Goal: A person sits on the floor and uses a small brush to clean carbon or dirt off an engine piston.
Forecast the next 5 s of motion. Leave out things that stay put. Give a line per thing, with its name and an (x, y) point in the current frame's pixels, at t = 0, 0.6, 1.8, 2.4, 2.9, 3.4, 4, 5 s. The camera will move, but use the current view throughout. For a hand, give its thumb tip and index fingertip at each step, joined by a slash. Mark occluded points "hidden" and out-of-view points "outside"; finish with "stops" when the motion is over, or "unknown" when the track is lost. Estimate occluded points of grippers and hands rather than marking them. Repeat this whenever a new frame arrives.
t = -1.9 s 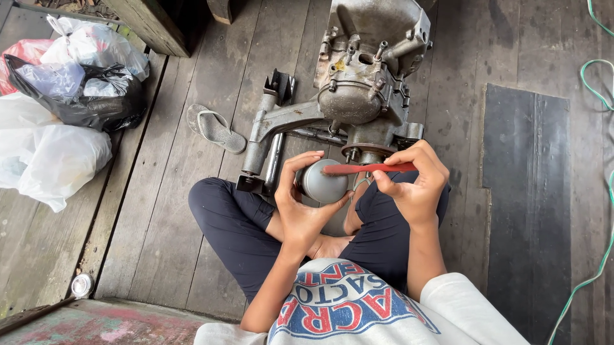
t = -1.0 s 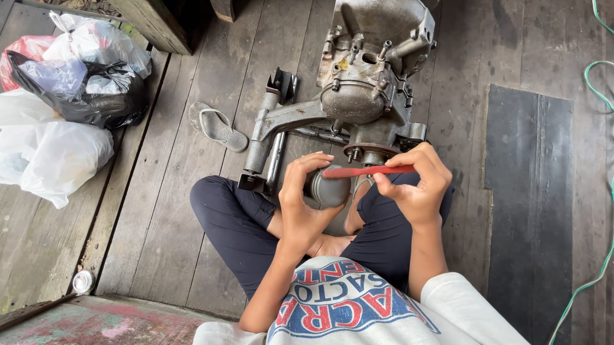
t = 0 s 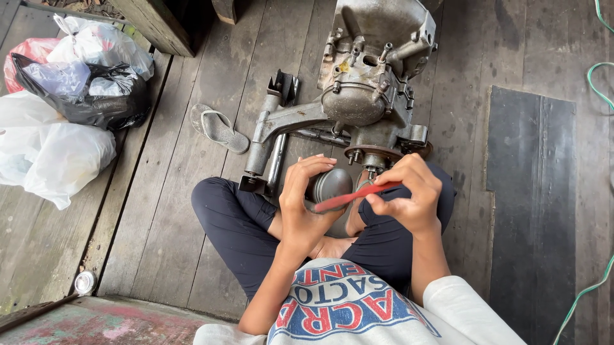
gray metal piston: (331, 186) (328, 190) (330, 192) (330, 197) (327, 194) (326, 195) (324, 197) (330, 198)
red-handled wire brush: (363, 193) (387, 186) (381, 191) (364, 180) (387, 193) (387, 196) (384, 187) (375, 190)
left hand: (352, 193)/(332, 169) (353, 196)/(328, 170) (361, 203)/(330, 172) stops
right hand: (367, 185)/(381, 180) (390, 189)/(402, 178) (402, 162)/(412, 156) (403, 160)/(383, 158) (421, 171)/(415, 153) (421, 170)/(419, 150) (414, 171)/(418, 146) (409, 168)/(414, 145)

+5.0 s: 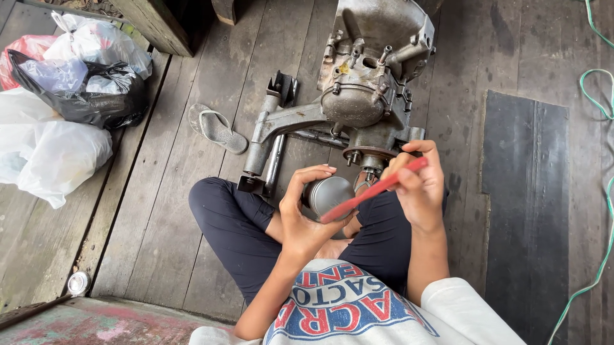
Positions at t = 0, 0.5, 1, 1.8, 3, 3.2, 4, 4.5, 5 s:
red-handled wire brush: (374, 191) (389, 186) (398, 195) (367, 185) (370, 171) (373, 171) (372, 176) (378, 162) (377, 163)
right hand: (409, 170)/(414, 146) (416, 159)/(426, 142) (423, 158)/(420, 154) (388, 162)/(392, 164) (388, 152)/(384, 154) (389, 153)/(387, 155) (384, 158)/(389, 161) (387, 153)/(390, 154) (384, 155)/(387, 155)

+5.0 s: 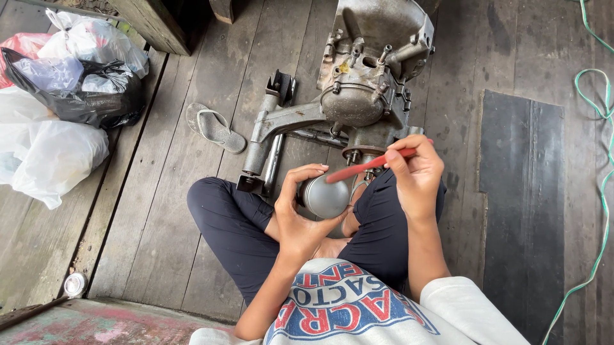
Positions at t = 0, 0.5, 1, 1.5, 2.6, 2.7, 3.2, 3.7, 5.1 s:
red-handled wire brush: (378, 162) (366, 180) (364, 187) (377, 171) (381, 169) (382, 167) (381, 167) (368, 184) (363, 185)
left hand: (355, 204)/(323, 176) (353, 202)/(323, 175) (352, 201)/(322, 174) (352, 200)/(319, 173) (353, 200)/(319, 172) (354, 201)/(320, 172) (347, 200)/(315, 170) (350, 201)/(314, 170) (349, 198)/(310, 170)
right hand: (385, 154)/(388, 154) (377, 160)/(381, 161) (375, 165)/(378, 167) (385, 157)/(388, 161) (388, 155)/(392, 158) (387, 154)/(390, 159) (390, 153)/(390, 156) (380, 163)/(388, 147) (371, 165)/(381, 146)

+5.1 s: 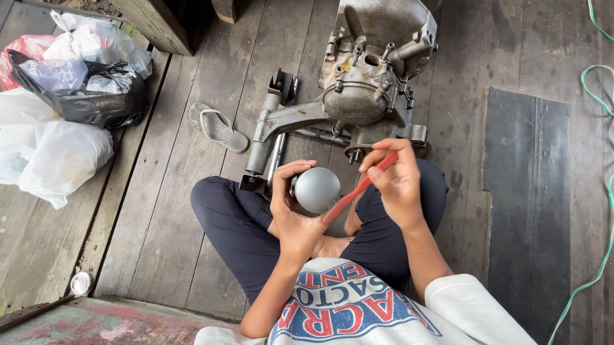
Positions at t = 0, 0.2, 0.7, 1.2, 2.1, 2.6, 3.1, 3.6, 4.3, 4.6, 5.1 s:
red-handled wire brush: (364, 185) (379, 172) (375, 174) (366, 184) (368, 182) (365, 188) (370, 183) (380, 172) (365, 187) (365, 188) (378, 174)
right hand: (371, 165)/(381, 146) (386, 157)/(396, 139) (383, 158)/(395, 142) (378, 163)/(389, 147) (381, 162)/(388, 148) (375, 166)/(381, 154) (378, 168)/(385, 153) (387, 161)/(396, 146) (378, 166)/(384, 154) (375, 168)/(378, 161) (385, 161)/(386, 158)

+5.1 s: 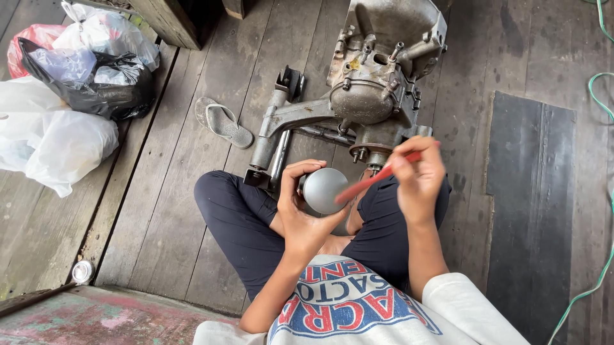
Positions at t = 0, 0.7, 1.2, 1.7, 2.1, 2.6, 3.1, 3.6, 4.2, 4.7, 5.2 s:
gray metal piston: (324, 191) (329, 192) (328, 193) (327, 193) (325, 195) (332, 200) (336, 199) (338, 201) stops
red-handled wire brush: (386, 172) (372, 189) (388, 167) (377, 178) (389, 167) (385, 172) (372, 183) (378, 174) (371, 185) (388, 170) (390, 169)
left hand: (355, 196)/(319, 170) (359, 199)/(324, 173) (357, 199)/(325, 172) (353, 199)/(325, 174) (350, 202)/(325, 174) (353, 203)/(336, 179) (351, 201)/(340, 179) (353, 204)/(343, 180) (357, 205)/(347, 180) stops
right hand: (393, 159)/(394, 156) (381, 168)/(380, 167) (392, 157)/(388, 154) (386, 162)/(388, 155) (393, 157)/(398, 148) (393, 160)/(393, 157) (381, 166)/(375, 168) (384, 159)/(376, 163) (377, 166)/(371, 162) (394, 158)/(386, 149) (394, 156)/(394, 143)

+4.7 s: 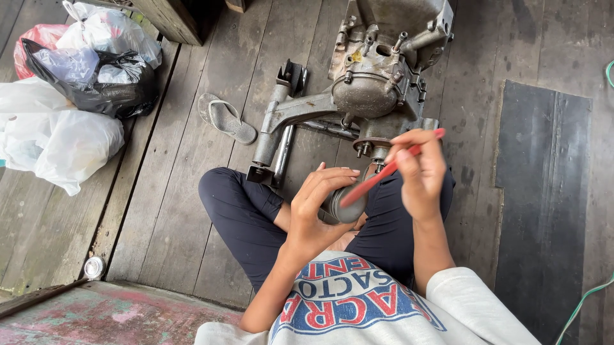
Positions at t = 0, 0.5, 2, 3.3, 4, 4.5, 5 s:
gray metal piston: (343, 202) (342, 201) (345, 204) (343, 200) (341, 198) (336, 198) (325, 191)
red-handled wire brush: (390, 168) (392, 166) (384, 176) (393, 163) (382, 178) (401, 164) (392, 175)
left hand: (360, 206)/(356, 181) (361, 203)/(352, 180) (366, 208)/(356, 182) (360, 205)/(352, 179) (359, 201)/(348, 178) (360, 204)/(338, 175) (358, 203)/(327, 160)
right hand: (396, 155)/(388, 146) (395, 153)/(396, 140) (388, 161)/(387, 153) (395, 152)/(395, 150) (386, 162)/(383, 163) (405, 154)/(398, 155) (402, 155)/(393, 159)

